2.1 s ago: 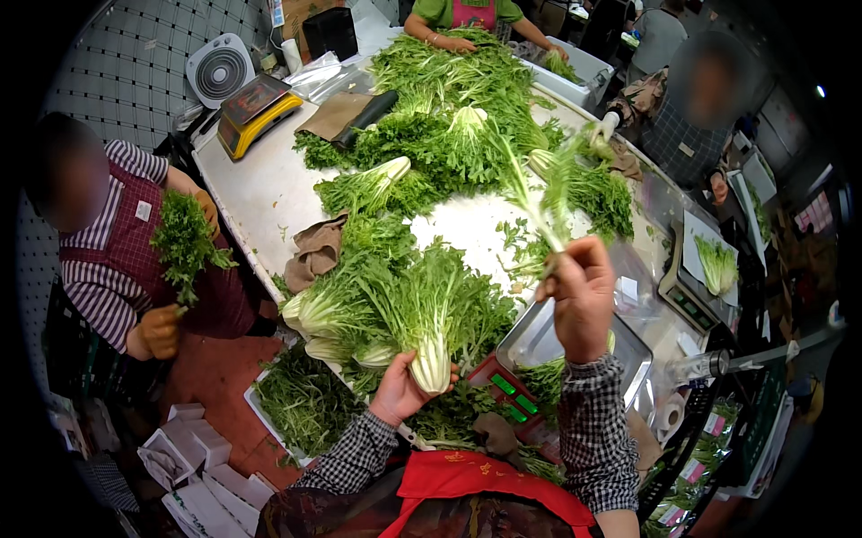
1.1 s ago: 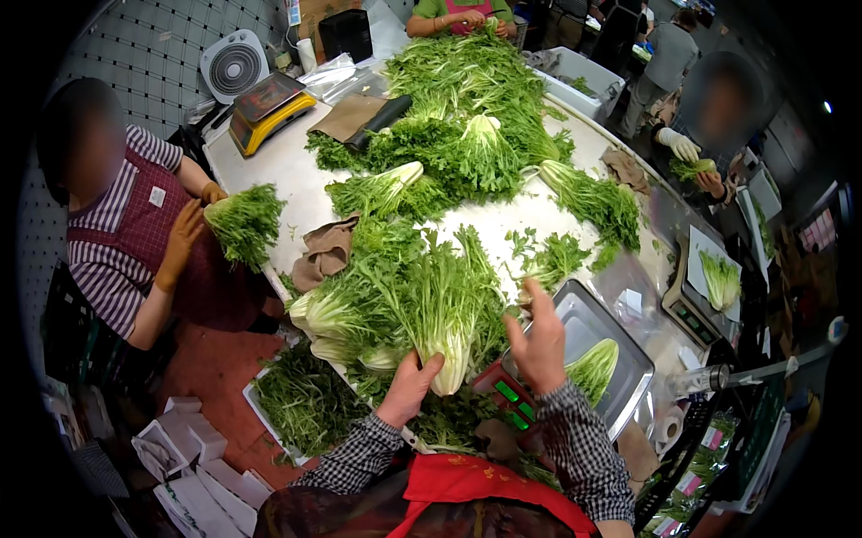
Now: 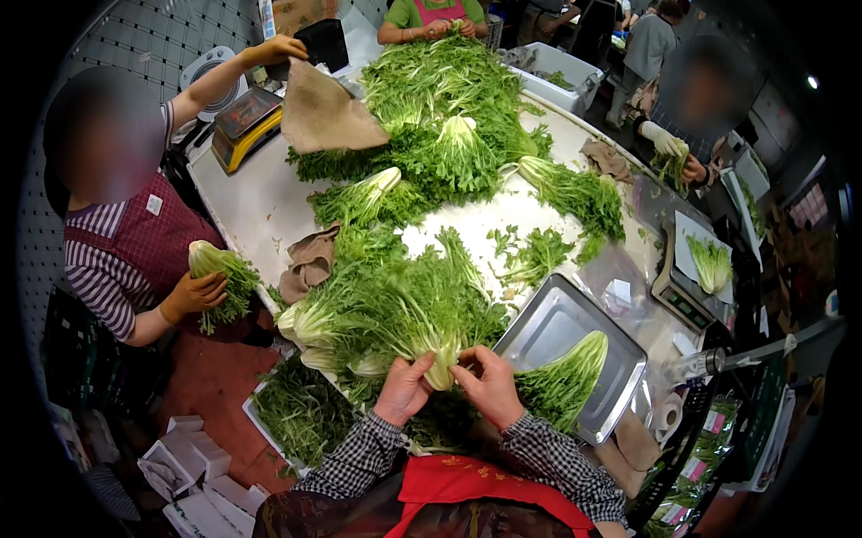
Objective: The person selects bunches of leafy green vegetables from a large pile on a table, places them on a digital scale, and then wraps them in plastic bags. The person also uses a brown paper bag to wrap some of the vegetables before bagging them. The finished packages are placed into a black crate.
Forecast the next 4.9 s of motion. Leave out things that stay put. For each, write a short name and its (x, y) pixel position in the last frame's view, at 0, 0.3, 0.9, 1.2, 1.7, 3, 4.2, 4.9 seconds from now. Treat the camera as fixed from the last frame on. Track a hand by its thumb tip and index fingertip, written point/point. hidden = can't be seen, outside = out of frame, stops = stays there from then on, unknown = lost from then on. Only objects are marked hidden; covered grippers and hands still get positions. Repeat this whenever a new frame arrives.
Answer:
long frisée lettuce head with white base: (431, 327) (433, 325) (432, 322) (435, 315) (434, 334) (454, 361) (443, 420) (422, 337)
small leafy sprig: hidden hidden (465, 335) (504, 331) (488, 293) stops
left hand: (429, 353)/(438, 342) (435, 358)/(440, 343) (424, 348)/(439, 339) (420, 338)/(449, 332) (421, 356)/(453, 343) (461, 393)/(447, 346) (439, 406)/(442, 397) (353, 323)/(384, 314)
right hand: (453, 370)/(462, 359) (447, 371)/(458, 361) (463, 363)/(469, 364) (494, 359)/(490, 347) (495, 328)/(506, 301) (452, 391)/(452, 366) (433, 377)/(447, 381) (455, 390)/(465, 355)

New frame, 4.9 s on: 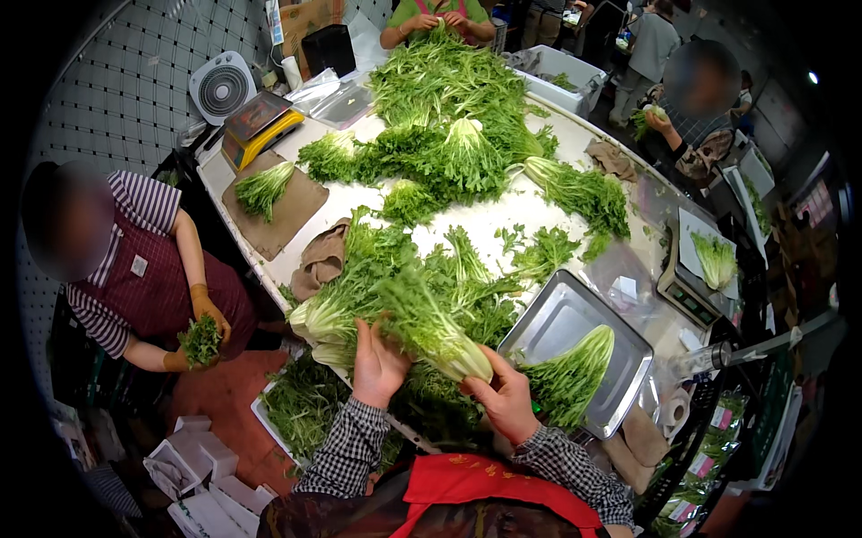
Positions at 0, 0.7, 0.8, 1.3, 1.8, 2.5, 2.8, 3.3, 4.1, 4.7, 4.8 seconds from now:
long frisée lettuce head with white base: (431, 331) (446, 316) (444, 317) (442, 316) (444, 315) (442, 312) (447, 303) (452, 325) (454, 358) (440, 327) (438, 327)
left hand: (364, 319)/(394, 311) (458, 366)/(448, 332) (458, 366)/(445, 333) (442, 360)/(445, 341) (441, 362)/(439, 331) (435, 361)/(435, 327) (448, 372)/(432, 336) (455, 376)/(432, 338) (441, 383)/(444, 344) (414, 366)/(448, 346) (408, 365)/(442, 346)
right hand: (464, 382)/(473, 349) (469, 375)/(479, 358) (469, 373)/(479, 360) (463, 383)/(467, 375) (469, 357)/(476, 343) (458, 370)/(459, 365) (451, 351)/(454, 334) (467, 320)/(471, 320) (454, 320)/(458, 297) (478, 357)/(481, 344) (470, 364)/(472, 352)

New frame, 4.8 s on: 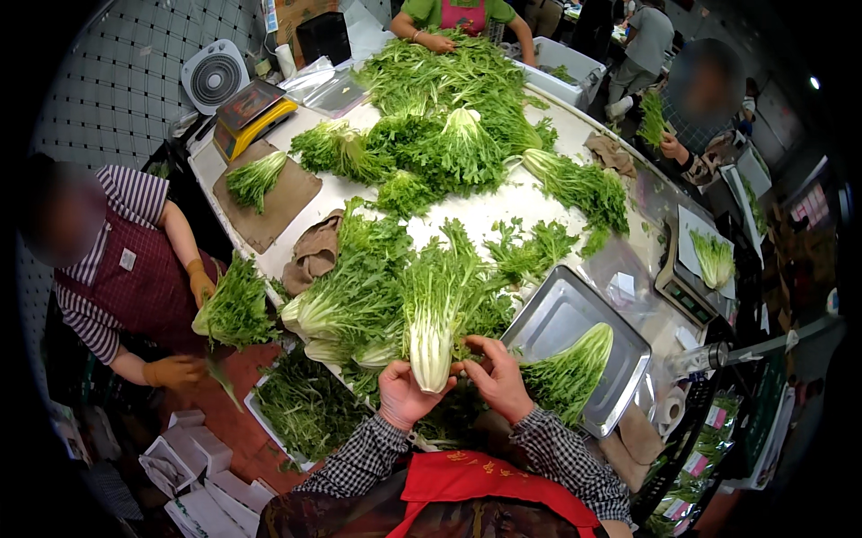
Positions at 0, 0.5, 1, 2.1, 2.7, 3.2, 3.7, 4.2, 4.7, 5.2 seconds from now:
long frisée lettuce head with white base: (435, 323) (416, 317) (428, 332) (441, 343) (428, 341) (428, 338) (414, 341) (456, 342) (608, 374) (586, 368)
few outer frisée leaves: hidden hidden hidden hidden (521, 329) (476, 312) (503, 278) (477, 285) hidden hidden
left hand: (404, 362)/(439, 343) (395, 359)/(428, 325) (409, 351)/(431, 327) (464, 378)/(469, 356) (446, 368)/(454, 346) (442, 368)/(446, 347) (429, 381)/(445, 339) (419, 362)/(435, 336) (494, 388)/(505, 376) (486, 345)/(494, 344)
right hand: (467, 362)/(470, 349) (484, 340)/(492, 323) (458, 386)/(460, 364) (489, 384)/(493, 377) (507, 361)/(507, 356) (480, 363)/(484, 361) (500, 334)/(510, 315) (494, 390)/(501, 366) (634, 347)/(628, 331) (612, 325)/(614, 317)

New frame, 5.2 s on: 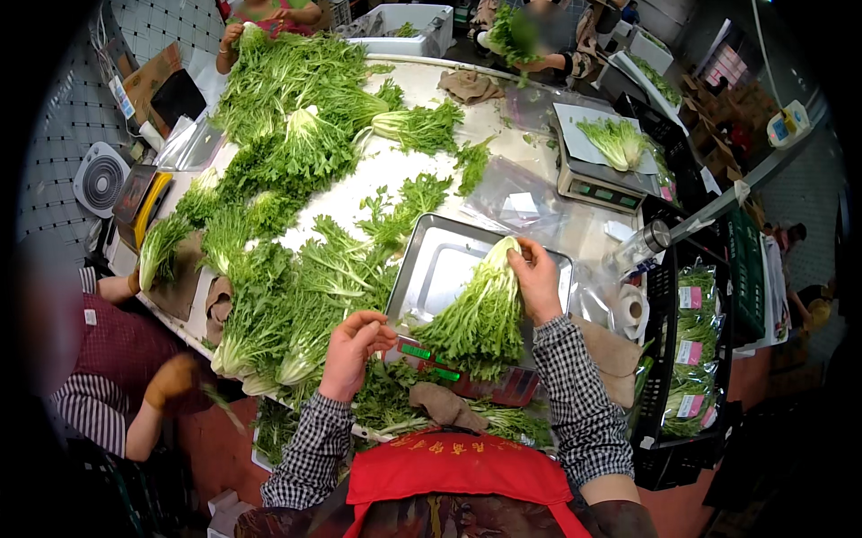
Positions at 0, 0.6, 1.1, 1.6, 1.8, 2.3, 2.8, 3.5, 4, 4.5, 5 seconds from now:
long frisée lettuce head with white base: (482, 309) (483, 311) (486, 308) (486, 309) (486, 309) (486, 309) (491, 309) (501, 311) (494, 325) stops
handful of loose leaf trimmings: (347, 266) (347, 266) (347, 266) (347, 266) (347, 266) (347, 266) (347, 266) (347, 266) (364, 294) (366, 302) (231, 340)
left hand: (375, 323)/(384, 320) (379, 305)/(387, 303) (465, 250)/(458, 260) (465, 230)/(461, 242) (455, 225)/(455, 236) (448, 240)/(447, 247) (481, 286)/(475, 278) (392, 265)/(379, 248) (396, 315)/(383, 265) (374, 302)/(379, 282) (228, 359)/(239, 336)
right hand: (509, 252)/(513, 242) (518, 254)/(518, 244) (521, 262)/(512, 259) (567, 271)/(559, 265) (573, 273)/(563, 269) (549, 273)/(540, 271) (518, 281)/(520, 270) (545, 287)/(545, 268) (551, 295)/(557, 278) (551, 293)/(558, 277) (550, 277)/(558, 254)

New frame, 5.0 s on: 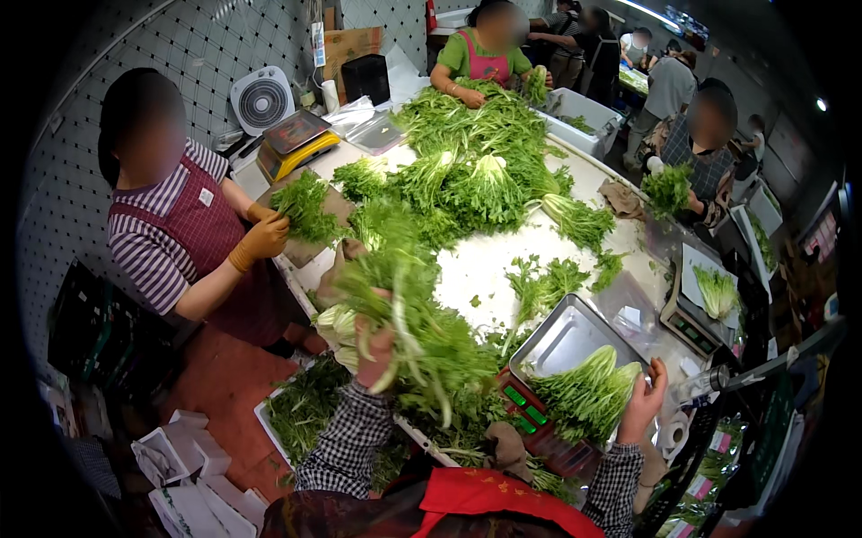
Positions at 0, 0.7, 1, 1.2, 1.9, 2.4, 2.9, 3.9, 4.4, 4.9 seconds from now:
wide dark green frisée head: (429, 342) (429, 342) (429, 342) (429, 342) (455, 353) (446, 366) (432, 377) (423, 385) stops
handful of loose leaf trimmings: (397, 309) (285, 398) hidden hidden hidden hidden hidden hidden hidden hidden
left hand: (378, 322)/(409, 310) (286, 405)/(265, 388) (348, 389)/(345, 383) (400, 372)/(395, 354) (413, 363)/(410, 350) (411, 373)/(411, 354) (406, 367)/(417, 360) (458, 287)/(454, 277) (467, 205)/(464, 196) (432, 197)/(427, 186)
right hand: (641, 379)/(653, 363) (602, 369)/(608, 351) (596, 371)/(600, 356) (595, 373)/(595, 365) (560, 382)/(557, 377) (552, 385)/(549, 381) (553, 385)/(550, 379) (622, 373)/(617, 369) (630, 380)/(628, 375) (630, 375)/(629, 372)

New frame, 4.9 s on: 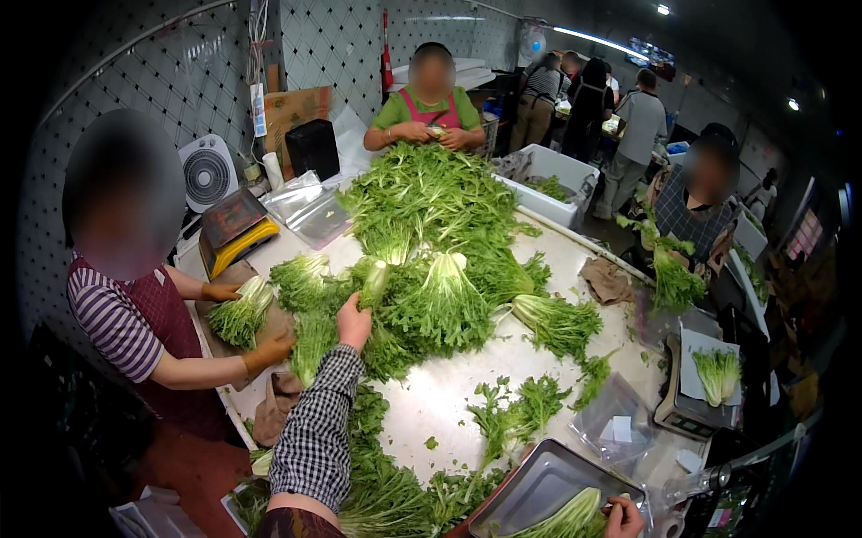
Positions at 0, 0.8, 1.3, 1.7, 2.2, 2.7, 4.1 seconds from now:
small light green frisée head: (369, 289) (458, 484) (445, 494) (436, 513) (434, 527) (435, 537) (428, 514)
left hand: (372, 311)/(366, 296) (419, 489)/(448, 476) (418, 513)/(430, 503) (436, 531)/(440, 510) outside/(441, 498) outside/(452, 517) (359, 494)/(368, 468)
right hand: (615, 508)/(614, 501) (502, 506)/(479, 496) outside/(463, 518) outside/(473, 516) outside/(453, 528) outside/(444, 526) outside

